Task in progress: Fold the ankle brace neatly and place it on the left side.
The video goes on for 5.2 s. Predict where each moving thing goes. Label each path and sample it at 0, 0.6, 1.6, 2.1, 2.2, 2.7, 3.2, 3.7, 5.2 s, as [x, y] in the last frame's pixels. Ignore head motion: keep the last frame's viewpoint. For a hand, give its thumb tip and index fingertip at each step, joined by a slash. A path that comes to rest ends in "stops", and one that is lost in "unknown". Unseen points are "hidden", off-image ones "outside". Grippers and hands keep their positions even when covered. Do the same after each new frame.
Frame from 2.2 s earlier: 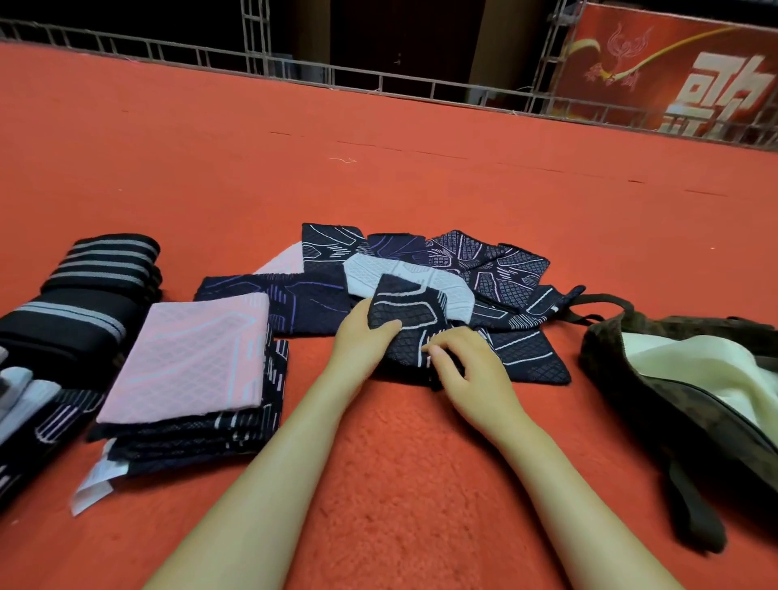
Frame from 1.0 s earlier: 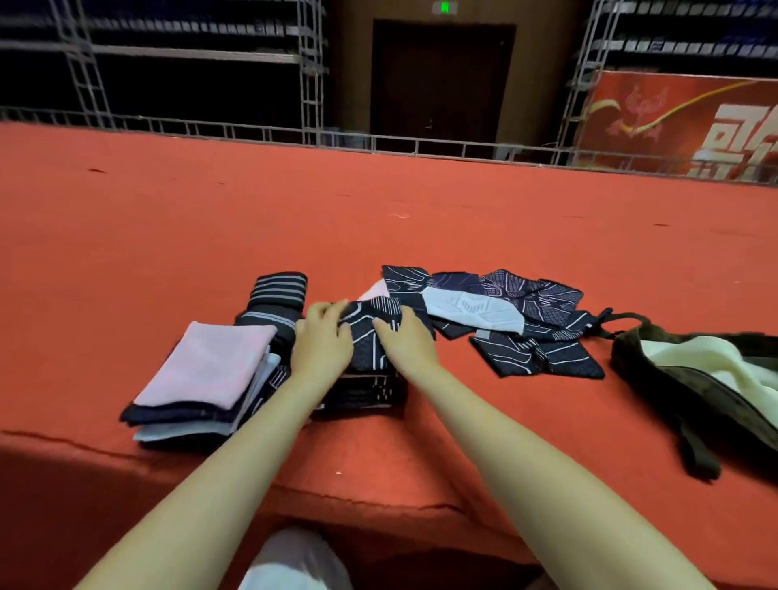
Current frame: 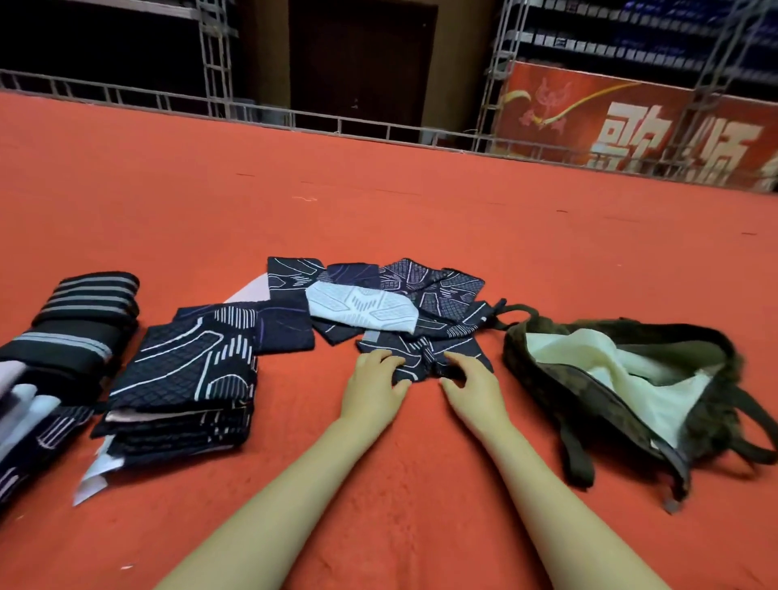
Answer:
black ankle brace with white lines: [423, 356] [415, 346] [420, 371] [395, 361] [392, 360] [376, 374] [385, 368] [267, 309] [175, 360]
left hand: [408, 377]/[402, 355] [378, 335]/[381, 335] [369, 350]/[371, 330] [380, 337]/[377, 334] [378, 349]/[369, 331] [349, 355]/[333, 336] [375, 359]/[380, 335] [249, 294]/[265, 264] [343, 345]/[349, 332]
right hand: [440, 380]/[442, 353] [452, 345]/[446, 340] [479, 331]/[465, 330] [408, 387]/[389, 377] [405, 383]/[392, 365] [400, 382]/[398, 357] [399, 375]/[400, 357] [301, 320]/[315, 297] [397, 318]/[399, 323]

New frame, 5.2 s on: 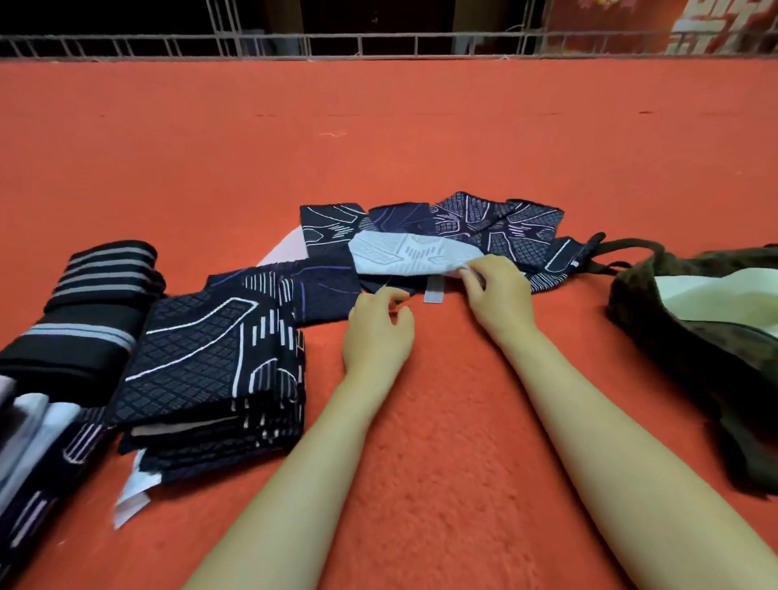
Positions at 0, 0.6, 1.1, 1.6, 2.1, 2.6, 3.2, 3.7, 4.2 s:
white ankle brace with gray pattern: [413, 253] [474, 277] [457, 296] [464, 309] [453, 323] [441, 320] [421, 322] [443, 327] [429, 332]
left hand: [401, 308]/[406, 292] [400, 299]/[414, 290] [393, 284]/[396, 301] [380, 297]/[386, 285] [416, 296]/[420, 280] [415, 312]/[409, 274] [385, 303]/[390, 280] [410, 318]/[420, 308] [398, 328]/[393, 315]
right hand: [463, 269]/[465, 275] [544, 263]/[538, 267] [513, 276]/[502, 289] [535, 277]/[526, 271] [469, 311]/[451, 290] [463, 315]/[456, 291] [440, 340]/[432, 296] [489, 321]/[479, 337] [454, 318]/[447, 293]

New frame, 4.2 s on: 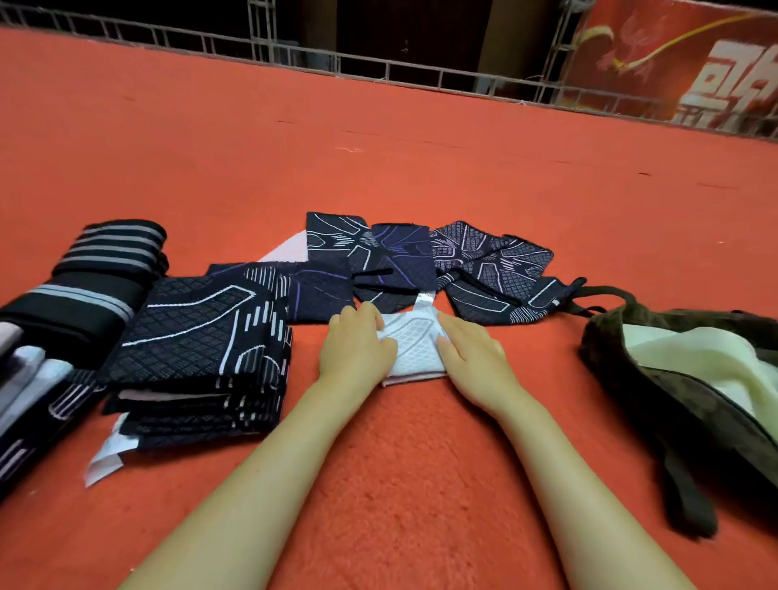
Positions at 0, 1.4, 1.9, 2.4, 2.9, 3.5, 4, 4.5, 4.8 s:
white ankle brace with gray pattern: [411, 346] [199, 306] [178, 318] stops
navy ankle brace with purple lines: [402, 255] [402, 255] [402, 255] [402, 255] [409, 255] [457, 256] [443, 360] [435, 355] [428, 348]
left hand: [383, 338]/[380, 325] [150, 303]/[161, 251] [346, 326]/[378, 311] [348, 316]/[350, 300] [347, 312]/[350, 300] [370, 296]/[403, 304] [381, 320]/[378, 285] [373, 309]/[375, 279] [360, 309]/[354, 271]
right hand: [437, 336]/[433, 313] [227, 302]/[261, 258] [413, 335]/[408, 330] [451, 291]/[445, 286] [450, 269]/[450, 269] [491, 167]/[485, 173] [490, 329]/[488, 325] [484, 329]/[478, 323] [493, 329]/[489, 328]

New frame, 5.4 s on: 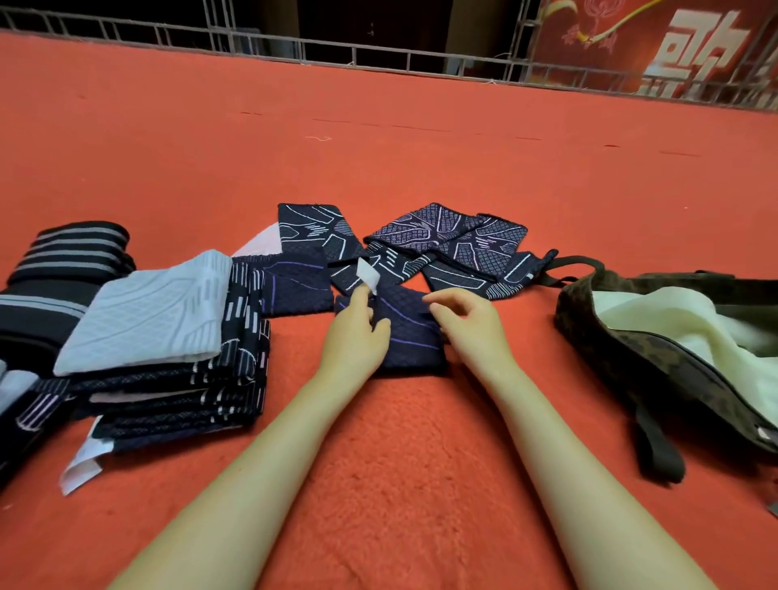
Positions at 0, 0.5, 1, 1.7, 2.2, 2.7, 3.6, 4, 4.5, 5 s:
navy ankle brace with purple lines: [404, 331] [372, 328] [378, 328] [328, 315] [184, 303] [161, 305] stops
black ankle brace with white lines: [484, 279] [484, 279] [484, 279] [484, 279] [484, 279] [484, 279] [457, 289] [453, 299] [408, 287] [415, 301]
left hand: [383, 316]/[376, 290] [338, 311]/[326, 307] [361, 309]/[337, 275] [301, 277]/[297, 199] [132, 314]/[157, 290] [340, 304]/[351, 277] [362, 286]/[372, 281] [389, 263]/[408, 274] [356, 253]/[362, 247] [320, 246]/[324, 222]
right hand: [435, 308]/[422, 301] [400, 329]/[404, 297] [398, 327]/[405, 295] [361, 307]/[348, 299] [224, 289]/[257, 275] [418, 322]/[419, 313] [445, 284]/[437, 278] [439, 286]/[436, 275] [422, 318]/[427, 314] [483, 268]/[477, 258]

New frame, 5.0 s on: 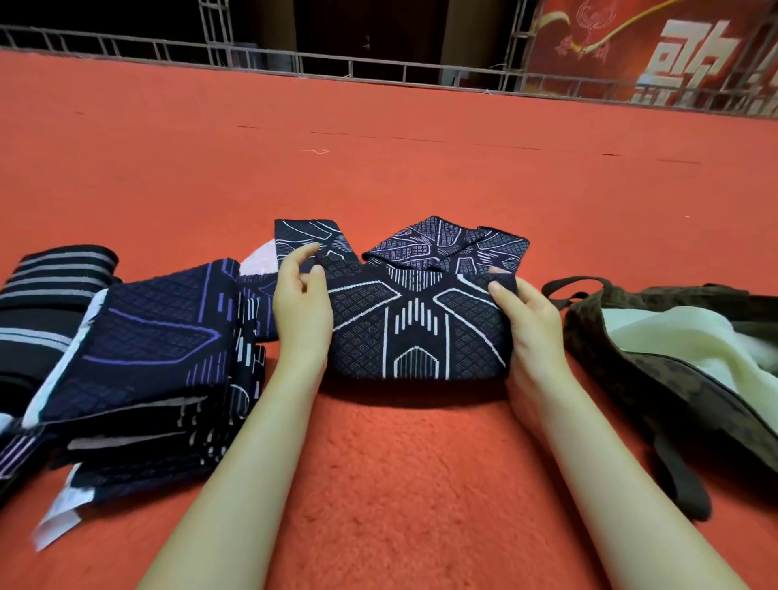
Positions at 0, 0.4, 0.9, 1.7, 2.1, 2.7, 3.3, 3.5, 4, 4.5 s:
black ankle brace with white lines: [416, 326] [427, 351] [413, 353] [375, 348] [378, 349] [387, 348] [297, 289] [141, 262] [125, 327] [125, 327]
left hand: [315, 268]/[319, 243] [374, 310]/[366, 283] [406, 310]/[413, 324] [346, 319]/[332, 289] [353, 324]/[327, 300] [372, 322]/[367, 297] [269, 248]/[286, 208] [113, 230]/[131, 181] [193, 298]/[200, 265] [401, 339]/[397, 315]
right hand: [486, 288]/[479, 277] [482, 325]/[496, 304] [443, 339]/[417, 323] [383, 364]/[383, 328] [407, 334]/[395, 321] [405, 340]/[403, 315] [348, 265]/[333, 271] [221, 233]/[219, 260] [320, 305]/[312, 302] [467, 327]/[481, 302]

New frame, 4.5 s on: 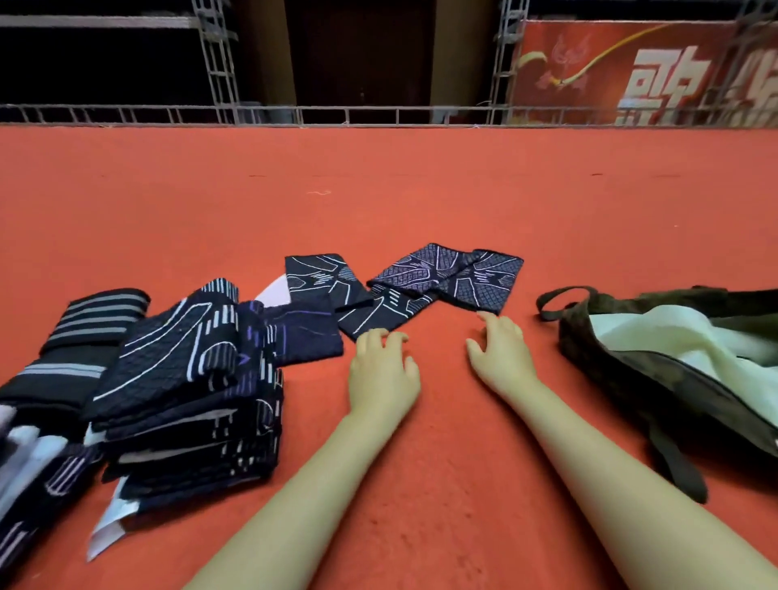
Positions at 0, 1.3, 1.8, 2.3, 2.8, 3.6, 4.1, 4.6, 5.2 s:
black ankle brace with pink pattern: [484, 279] [461, 333] [476, 314] [473, 339] [443, 367] [439, 368] [412, 359] [399, 374] [412, 376]
left hand: [407, 355]/[401, 333] [383, 330]/[391, 317] [430, 317]/[412, 288] [436, 318]/[433, 304] [388, 335]/[392, 315] [414, 331]/[420, 321] [397, 328]/[380, 289] [370, 365]/[367, 346] [386, 368]/[383, 328]
right hand: [469, 340]/[480, 316] [481, 312]/[484, 304] [489, 281]/[482, 270] [495, 293]/[478, 274] [504, 328]/[503, 310] [457, 352]/[456, 329] [432, 353]/[424, 332] [417, 365]/[410, 335] [428, 359]/[436, 326]

